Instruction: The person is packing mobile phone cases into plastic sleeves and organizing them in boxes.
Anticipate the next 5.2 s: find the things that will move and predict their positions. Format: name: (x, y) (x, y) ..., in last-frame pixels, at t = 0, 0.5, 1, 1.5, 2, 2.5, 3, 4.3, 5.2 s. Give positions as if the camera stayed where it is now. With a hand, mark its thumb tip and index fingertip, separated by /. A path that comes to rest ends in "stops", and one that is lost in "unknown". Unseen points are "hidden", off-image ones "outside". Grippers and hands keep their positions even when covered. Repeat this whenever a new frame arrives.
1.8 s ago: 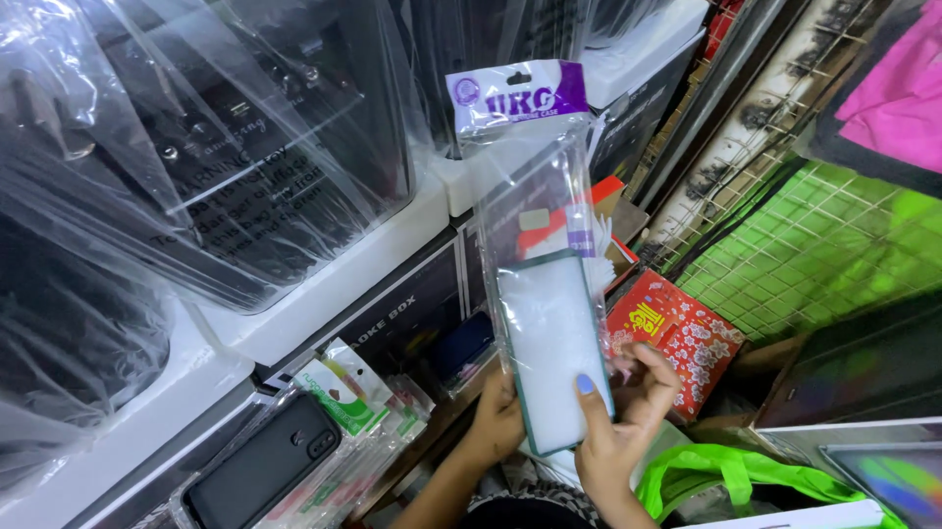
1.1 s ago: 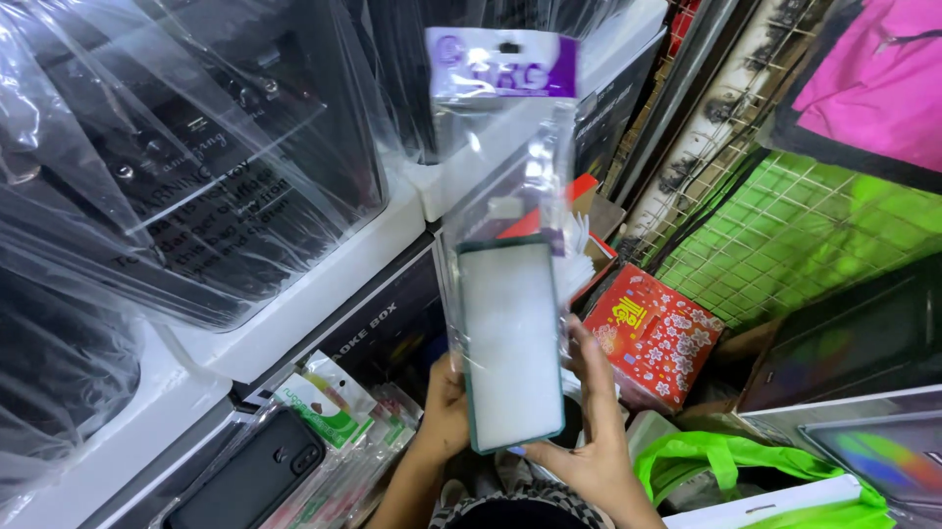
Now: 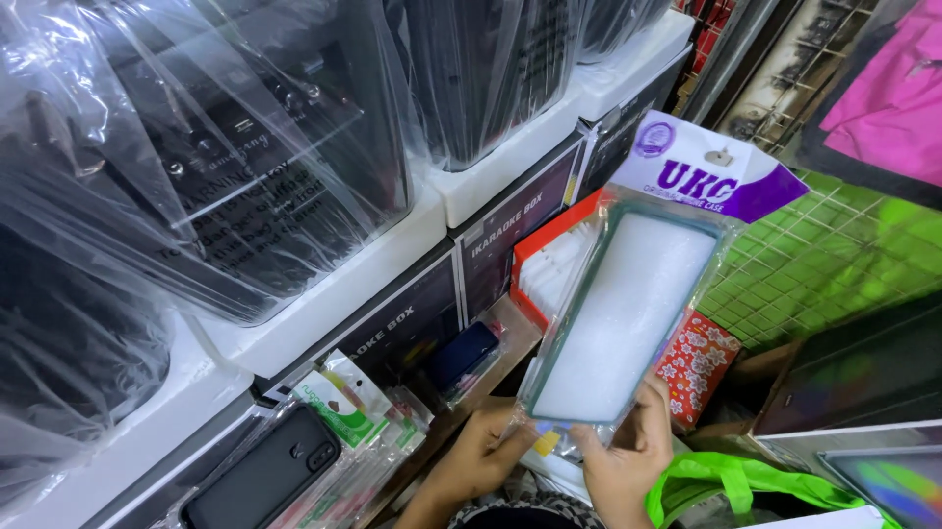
green-rimmed phone case with white insert: (623, 314) (628, 303) (551, 324) (516, 324) (545, 300) (573, 283) (577, 315) (611, 275) (589, 298)
plastic sleeve with purple UKG header: (640, 282) (643, 278) (553, 304) (515, 316) (542, 295) (570, 273) (578, 304) (616, 245) (595, 267)
left hand: (538, 428)/(545, 431) (546, 422)/(562, 416) (473, 393)/(500, 320) (503, 369)/(513, 331) (528, 357)/(534, 309) (549, 330)/(528, 253) (554, 358)/(563, 349) (556, 353)/(492, 285) (580, 371)/(573, 342)
right hand: (568, 416)/(618, 378) (579, 405)/(623, 370) (548, 431)/(587, 378) (560, 457)/(544, 415) (594, 453)/(594, 407) (610, 381)/(614, 371) (620, 364)/(626, 341) (639, 370)/(665, 387) (589, 349)/(598, 326)

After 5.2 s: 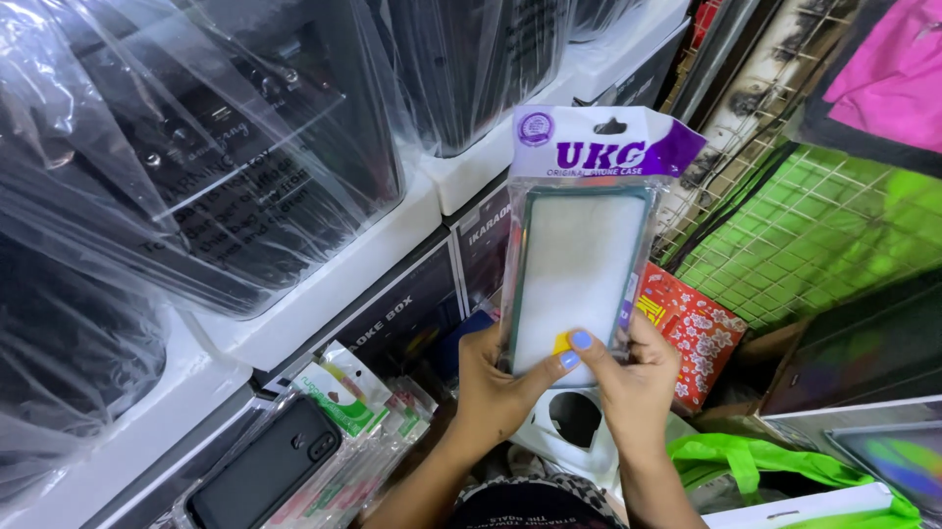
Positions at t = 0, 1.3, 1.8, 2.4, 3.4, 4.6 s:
green-rimmed phone case with white insert: (577, 282) (463, 407) outside outside hidden hidden
plastic sleeve with purple UKG header: (583, 250) (477, 385) outside outside hidden hidden
left hand: (568, 356)/(561, 327) (418, 424)/(396, 398) outside outside (441, 469)/(408, 463) (417, 388)/(395, 383)
right hand: (578, 334)/(587, 310) (511, 364)/(511, 345) outside outside (579, 321)/(567, 308) (588, 241)/(589, 237)

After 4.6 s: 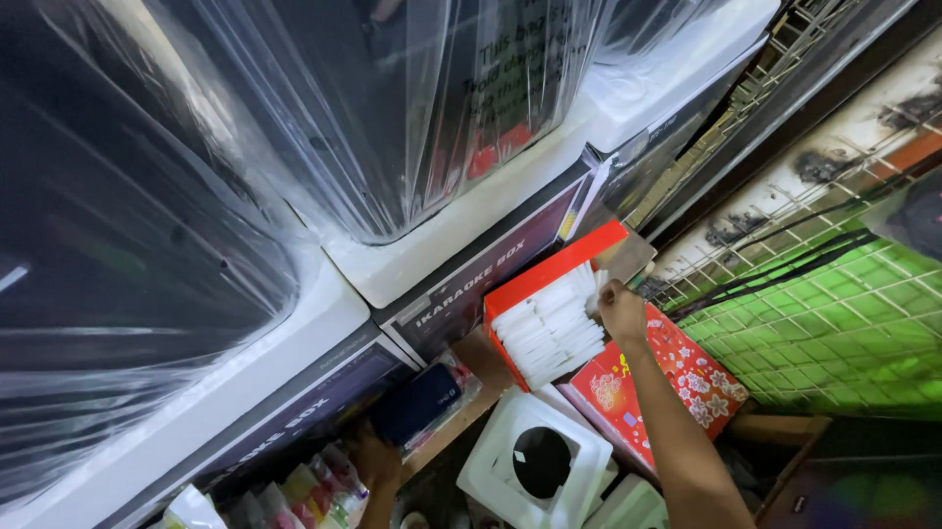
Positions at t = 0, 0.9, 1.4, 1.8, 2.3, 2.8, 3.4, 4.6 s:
navy blue phone case: (415, 404) (407, 414) (409, 488) (427, 528) outside (525, 442) (583, 505) (503, 482)
white foam insert: (601, 287) (624, 357) (500, 422) (463, 476) (449, 508) (533, 417) (587, 494) (514, 447)
clear plastic sleeve with pink tab: (427, 407) (427, 407) (427, 407) (427, 407) (427, 407) (427, 407) (449, 385) (575, 403)
left hand: (389, 435)/(365, 425) (383, 436)/(378, 424) (372, 454)/(361, 404) (398, 500)/(340, 433) outside/(327, 481) (436, 460)/(429, 432) (437, 415)/(405, 425) outside/(337, 528)
right hand: (600, 294)/(603, 290) (675, 389)/(695, 367) (572, 459)/(598, 417) (558, 508)/(585, 464) (534, 519)/(565, 501) (519, 459)/(532, 424) (591, 527)/(595, 490) (506, 507)/(504, 490)

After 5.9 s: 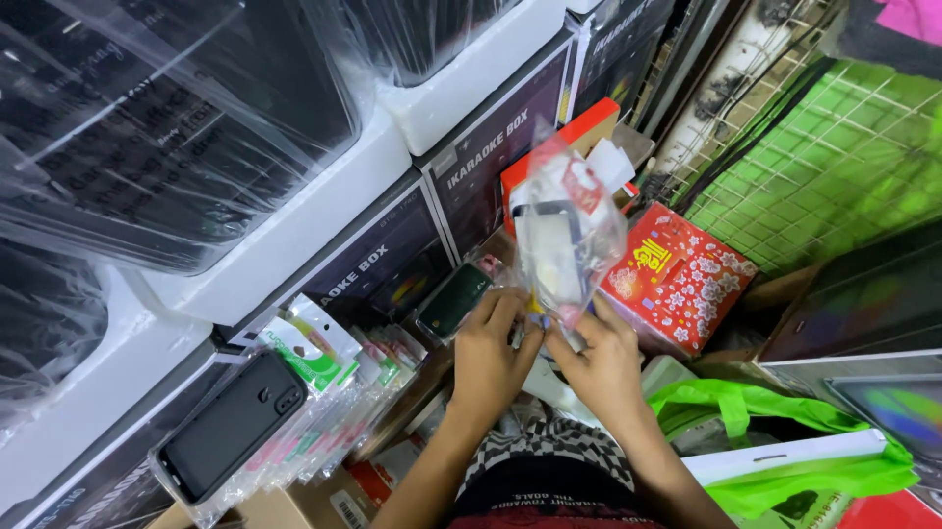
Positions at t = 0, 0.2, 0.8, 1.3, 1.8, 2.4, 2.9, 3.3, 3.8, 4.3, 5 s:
navy blue phone case: (552, 264) (556, 260) (578, 258) (540, 299) (599, 283) (676, 295) (705, 302) (917, 274) (533, 361) (565, 370) (576, 343)
white foam insert: (552, 267) (553, 263) (578, 261) (540, 299) (599, 285) (675, 298) (704, 306) (912, 278) (533, 361) (565, 370) (576, 343)
clear plastic sleeve with pink tab: (567, 228) (541, 238) (678, 230) (586, 246) (532, 247) (466, 236) (462, 229) (460, 221) (482, 147) (465, 151) (472, 134)
left hand: (536, 325)/(524, 307) (530, 314)/(518, 300) (503, 323)/(483, 307) (515, 362)/(481, 295) (521, 360)/(525, 312) (490, 330)/(489, 294) (487, 324)/(484, 290) (485, 324)/(482, 293) (490, 307)/(490, 288) (467, 269)/(501, 253) (484, 279)/(510, 251)
right hand: (553, 326)/(555, 307) (547, 321)/(552, 297) (577, 305)/(582, 295) (581, 338)/(575, 321) (599, 307)/(597, 288) (676, 329)/(756, 262) (694, 341)/(734, 303) (821, 339)/(891, 308) (568, 375)/(536, 296) (586, 371)/(569, 299) (605, 347)/(593, 283)

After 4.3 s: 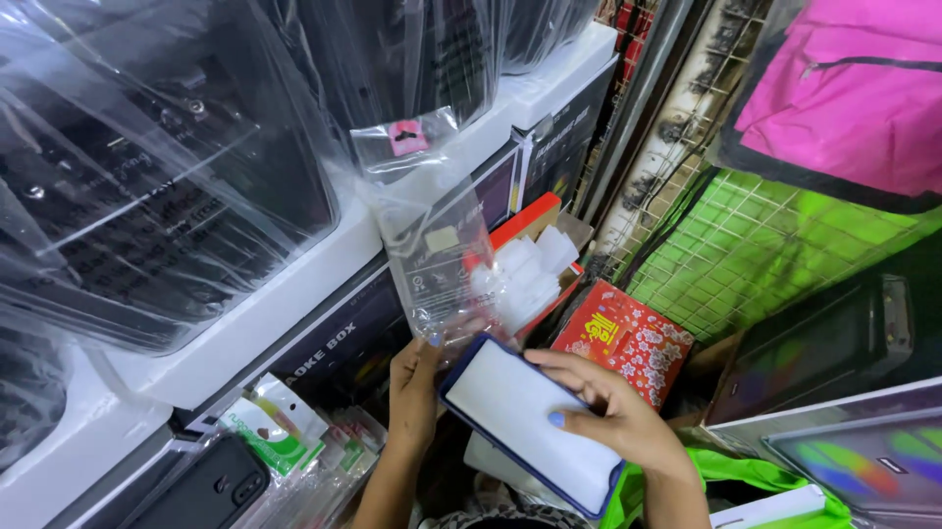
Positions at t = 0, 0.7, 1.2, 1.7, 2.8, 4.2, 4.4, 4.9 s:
navy blue phone case: (533, 423) (542, 398) (531, 397) (501, 388) (482, 397) (478, 412) (480, 405) (484, 389)
white foam insert: (533, 423) (542, 398) (531, 397) (502, 388) (483, 397) (478, 412) (480, 405) (484, 389)
clear plastic sleeve with pink tab: (431, 235) (437, 221) (397, 215) (366, 216) (412, 202) (370, 237) (380, 225) (398, 233)
left hand: (438, 336)/(468, 320) (454, 343)/(476, 317) (460, 387)/(467, 333) (440, 375)/(457, 340) (449, 371)/(453, 347) (444, 377)/(432, 345) (444, 393)/(437, 351) (464, 405)/(466, 357)
right hand: (552, 422)/(530, 356) (568, 399)/(551, 341) (555, 399)/(551, 341) (525, 393)/(525, 351) (501, 398)/(510, 344) (501, 417)/(508, 357) (503, 410)/(509, 349) (502, 394)/(519, 330)

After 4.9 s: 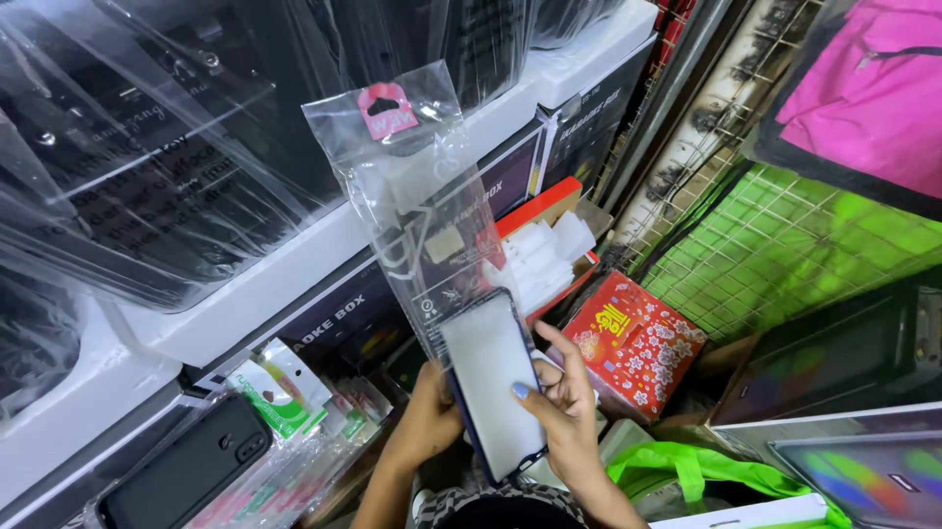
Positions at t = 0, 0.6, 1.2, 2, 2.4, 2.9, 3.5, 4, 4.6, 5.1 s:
navy blue phone case: (496, 385) (502, 362) (499, 364) (496, 337) (534, 320) (571, 304) (568, 309) (510, 329) (508, 316) (519, 305)
white foam insert: (496, 385) (502, 362) (499, 364) (496, 337) (534, 320) (571, 304) (568, 309) (510, 329) (508, 316) (519, 305)
clear plastic sleeve with pink tab: (421, 220) (472, 249) (482, 258) (498, 236) (544, 273) (580, 287) (566, 314) (508, 317) (507, 301) (516, 285)
left hand: (473, 399)/(480, 350) (496, 412)/(499, 363) (490, 405)/(493, 372) (478, 383)/(476, 353) (488, 400)/(506, 371) (511, 417)/(524, 406) (506, 457)/(468, 338) (496, 429)/(498, 380) (479, 400)/(489, 394) (492, 391)/(502, 376)
right hand: (515, 391)/(536, 328) (519, 371)/(540, 325) (511, 377)/(540, 327) (485, 469)/(519, 336) (517, 429)/(558, 336) (534, 402)/(583, 333) (567, 407)/(576, 355) (540, 417)/(527, 372) (529, 424)/(531, 388) (543, 401)/(546, 388)

